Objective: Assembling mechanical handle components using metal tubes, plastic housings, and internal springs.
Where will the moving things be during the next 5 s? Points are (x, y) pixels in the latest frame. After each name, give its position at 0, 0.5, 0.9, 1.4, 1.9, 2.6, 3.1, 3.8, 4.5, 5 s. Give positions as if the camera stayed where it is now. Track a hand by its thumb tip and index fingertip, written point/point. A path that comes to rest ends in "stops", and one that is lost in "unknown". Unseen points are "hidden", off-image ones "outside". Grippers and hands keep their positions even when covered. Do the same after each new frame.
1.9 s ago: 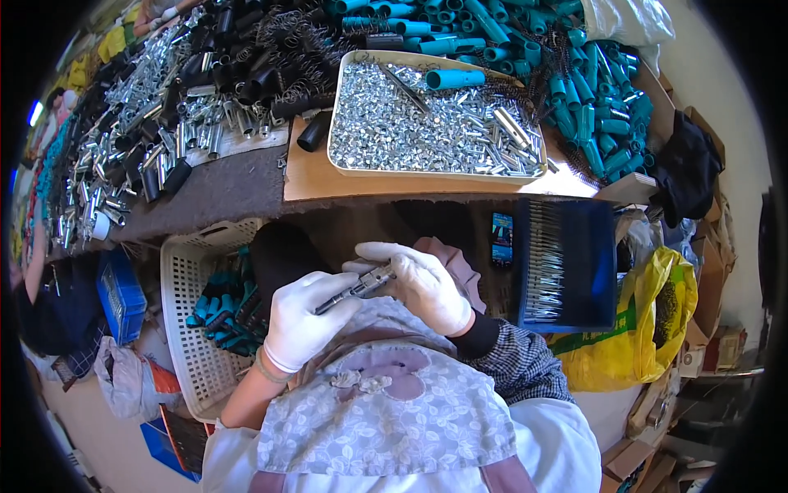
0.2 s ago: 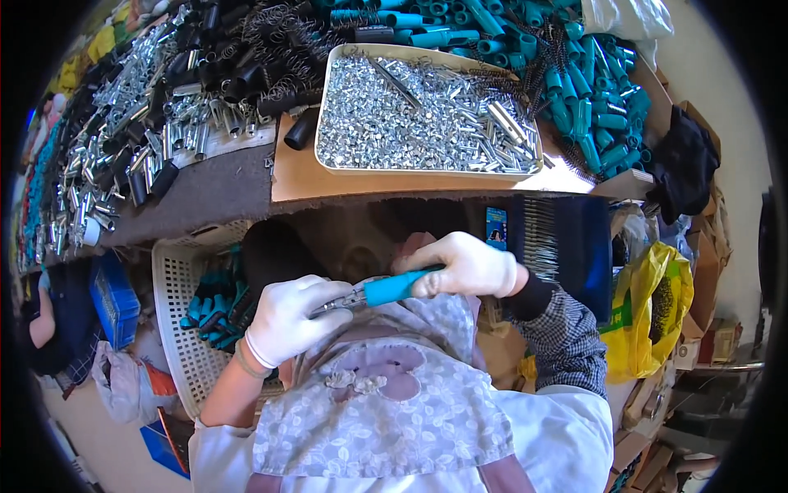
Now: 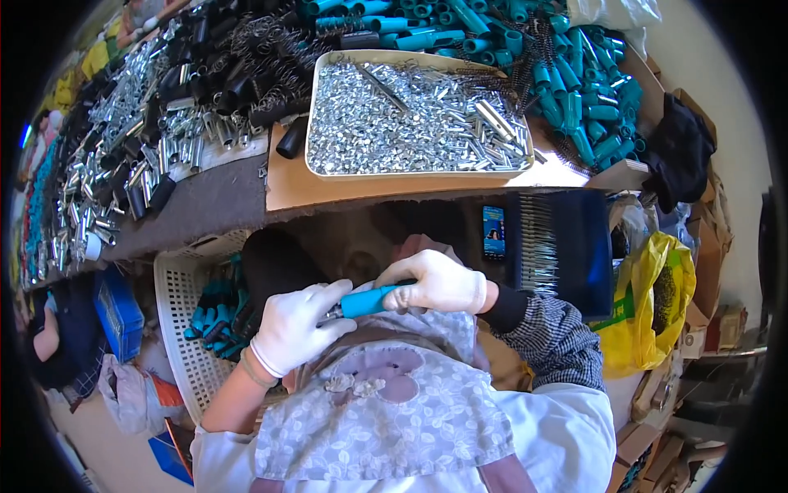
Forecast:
slotted metal tube assembly: (334, 313) (337, 336) hidden hidden hidden hidden hidden hidden hidden hidden
teal slotted plastic housing: (373, 301) (369, 323) (369, 328) (366, 314) (365, 299) (345, 307) (345, 313) (369, 288) (363, 287) (354, 281)
long thin metal tool: (382, 88) (382, 88) (382, 88) (382, 88) (382, 88) (382, 88) (382, 88) (382, 88) (373, 88) (363, 89)
left hand: (352, 327)/(350, 287) (362, 348)/(370, 308) (369, 343)/(374, 307) (383, 322)/(380, 295) (364, 320)/(360, 289) (354, 321)/(344, 290) (355, 327)/(349, 299) (357, 311)/(354, 282) (359, 309)/(352, 277) (347, 306)/(341, 270)
right hand: (386, 303)/(377, 293) (376, 318)/(363, 298) (373, 323)/(358, 305) (376, 308)/(364, 287) (457, 112)/(456, 107) (365, 295)/(360, 289) (366, 310)/(367, 294) (421, 133)/(430, 125) (399, 112)/(402, 110) (407, 117)/(402, 111)

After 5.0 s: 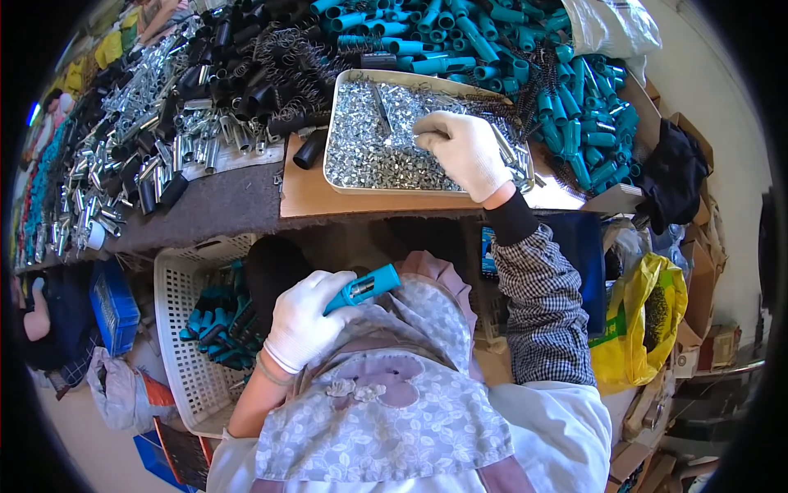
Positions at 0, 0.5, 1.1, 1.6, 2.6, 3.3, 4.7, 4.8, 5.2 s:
slotted metal tube assembly: hidden hidden hidden hidden hidden hidden (270, 336) (271, 340) (286, 343)
teal slotted plastic housing: (363, 288) (356, 283) (351, 301) (354, 318) (349, 272) (322, 254) (253, 264) (255, 268) (302, 274)
black plastic sleeve: (309, 149) (309, 149) (309, 149) (309, 149) (309, 149) (309, 149) (309, 149) (309, 149) (325, 196)
left hand: (353, 313)/(350, 278) (343, 309)/(343, 265) (352, 317)/(348, 251) (372, 334)/(360, 269) (341, 305)/(332, 271) (318, 294)/(312, 259) (236, 288)/(260, 267) (239, 292)/(262, 267) (287, 301)/(305, 269)
right hand: (421, 138)/(416, 131) (386, 205)/(385, 201) (368, 312)/(357, 283) (382, 315)/(359, 298) (437, 144)/(438, 144) (334, 276)/(338, 265) (315, 141)/(315, 138) (306, 150)/(305, 141) (321, 214)/(317, 181)

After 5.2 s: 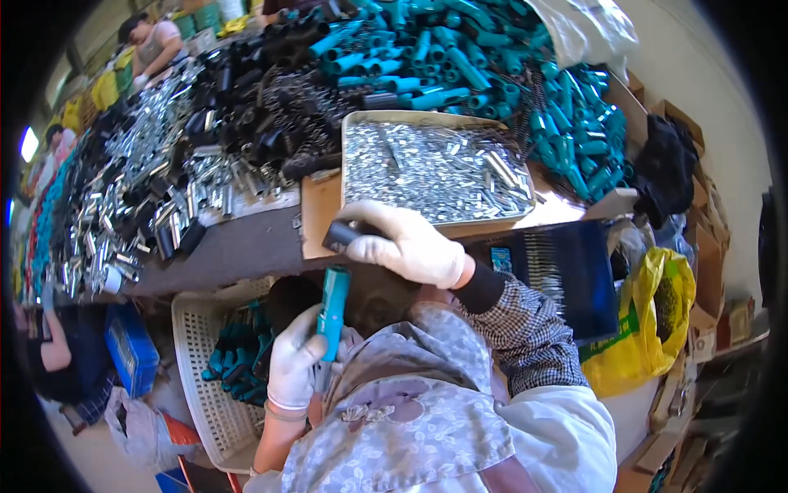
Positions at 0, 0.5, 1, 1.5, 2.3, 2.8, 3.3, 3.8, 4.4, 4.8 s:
slotted metal tube assembly: (323, 376) (368, 374) (384, 360) hidden hidden hidden hidden hidden hidden hidden
teal slotted plastic housing: (332, 311) (394, 316) (397, 325) (414, 303) (376, 274) (373, 277) (355, 270) (361, 277) (365, 291) (398, 295)
black plastic sleeve: (350, 238) (416, 261) (404, 288) (397, 315) (366, 293) (361, 290) (344, 286) (349, 292) (356, 308) (386, 311)
dark coil spring: hidden hidden hidden hidden (382, 284) (386, 263) (364, 258) (369, 265) (376, 270) (411, 277)
teal pistol-grip handle: hidden hidden hidden hidden hidden hidden (468, 13) (443, 22) (432, 69) (469, 216)
teal pistol-grip handle: hidden hidden hidden hidden hidden hidden hidden hidden (435, 109) (445, 87)
left hand: (323, 337)/(333, 306) (388, 334)/(387, 316) (398, 317)/(407, 304) (413, 332)/(400, 297) (386, 306)/(369, 286) (381, 307)/(358, 269) (357, 293)/(343, 262) (366, 297)/(351, 279) (381, 326)/(356, 294) (404, 333)/(380, 295)
right hand: (349, 255)/(340, 224) (420, 252)/(411, 227) (415, 282)/(406, 249) (455, 205)/(452, 201) (417, 223)/(410, 212) (400, 191)/(391, 193) (476, 7)/(503, 13) (463, 30)/(471, 21) (455, 90)/(457, 81) (464, 233)/(423, 219)

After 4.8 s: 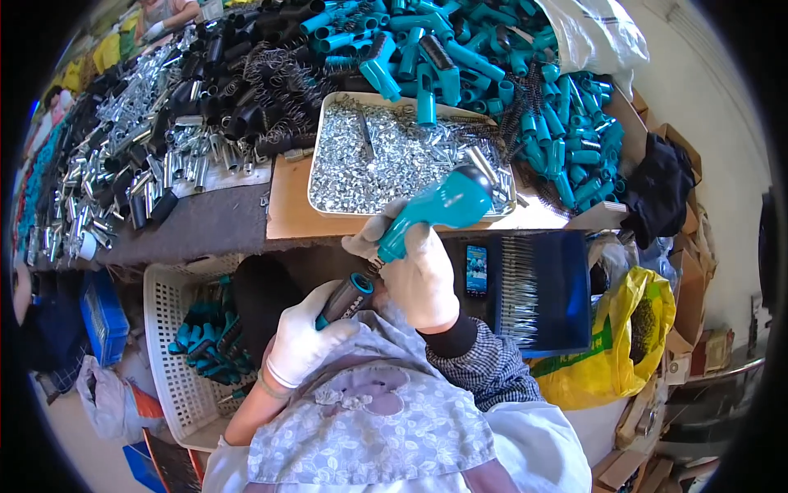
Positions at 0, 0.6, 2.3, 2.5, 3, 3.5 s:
teal slotted plastic housing: (358, 286) (306, 327) hidden hidden hidden (328, 308)
black plastic sleeve: (345, 301) (308, 324) (270, 317) (305, 347) (316, 324) (362, 333)
dark coil spring: (373, 267) (336, 312) hidden hidden hidden hidden
teal pistol-grip handle: (437, 210) (385, 308) (310, 285) (368, 333) (364, 310) (402, 353)
left hand: (360, 326)/(340, 283) (322, 353)/(307, 301) (297, 338)/(286, 326) (307, 348)/(301, 334) (300, 327)/(295, 309) (261, 180)/(255, 171)
right hand: (429, 227)/(388, 208) (391, 308)/(355, 280) (360, 304)/(333, 285) (373, 286)/(344, 276) (371, 281)/(332, 269) (321, 325)/(319, 315)

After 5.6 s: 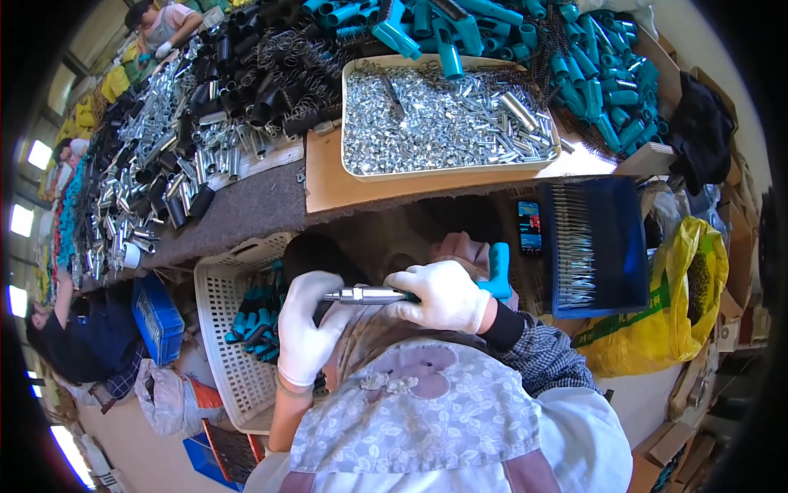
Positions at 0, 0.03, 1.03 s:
teal pistol-grip handle: (496, 274) (497, 274) (483, 264)
metal nozzle fitting: (346, 295) (344, 296) (343, 273)
left hand: (345, 308)/(343, 286) (344, 307)/(342, 288) (352, 300)/(336, 254)
right hand: (392, 312)/(391, 287) (392, 311)/(391, 286) (392, 294)/(390, 272)

